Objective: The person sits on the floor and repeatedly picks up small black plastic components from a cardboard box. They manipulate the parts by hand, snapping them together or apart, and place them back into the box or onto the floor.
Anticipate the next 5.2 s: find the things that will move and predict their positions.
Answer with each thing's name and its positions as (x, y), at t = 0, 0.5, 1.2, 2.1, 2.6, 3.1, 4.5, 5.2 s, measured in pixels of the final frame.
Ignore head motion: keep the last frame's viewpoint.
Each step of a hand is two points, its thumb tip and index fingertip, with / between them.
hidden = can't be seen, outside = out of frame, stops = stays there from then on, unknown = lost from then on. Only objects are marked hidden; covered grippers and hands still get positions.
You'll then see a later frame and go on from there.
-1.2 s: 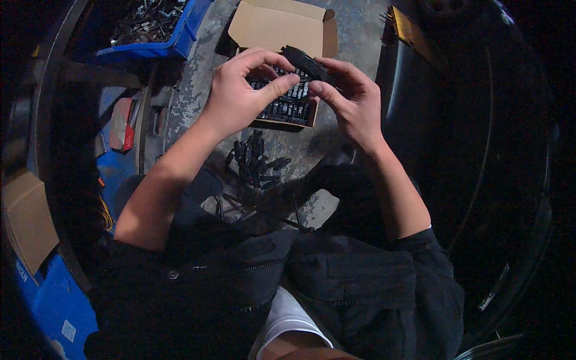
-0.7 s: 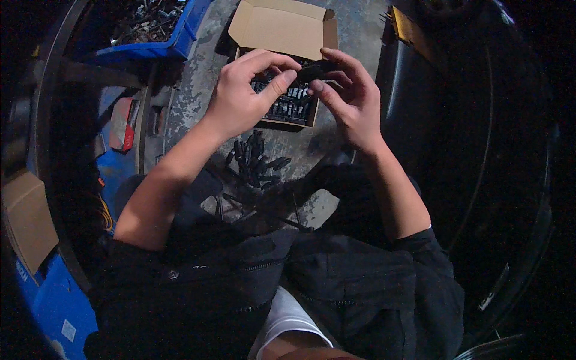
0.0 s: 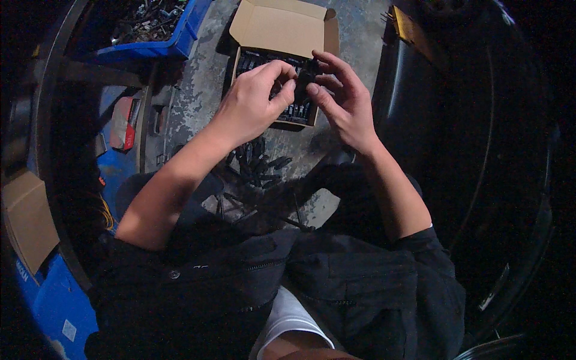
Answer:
black plastic component: (305, 80) (302, 81) (306, 82) (318, 97) (316, 87) (322, 91) (328, 76) (315, 84)
left hand: (293, 85)/(290, 74) (293, 87)/(286, 74) (291, 80)/(287, 63) (297, 98)/(307, 82) (301, 76)/(298, 63) (302, 75)/(300, 67) (303, 76)/(307, 58) (307, 85)/(307, 73)
right hand: (309, 90)/(315, 53) (303, 93)/(309, 55) (312, 82)/(310, 56) (325, 81)/(312, 75) (324, 105)/(322, 72) (319, 106)/(326, 76) (335, 85)/(335, 62) (324, 91)/(322, 65)

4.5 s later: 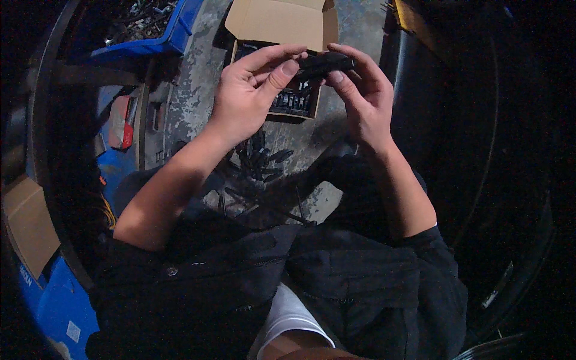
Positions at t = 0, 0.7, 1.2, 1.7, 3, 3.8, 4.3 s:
black plastic component: (322, 65) (310, 74) (311, 74) (308, 73) (308, 61) (304, 68) (303, 70)
left hand: (295, 66)/(300, 47) (300, 76)/(301, 63) (299, 75)/(301, 72) (300, 79)/(301, 69) (293, 70)/(294, 55) (294, 72)/(291, 62) (295, 73)/(292, 61)
right hand: (330, 75)/(330, 51) (319, 82)/(317, 54) (317, 81)/(315, 55) (317, 82)/(315, 57) (316, 68)/(314, 49) (312, 77)/(311, 57) (311, 78)/(312, 61)

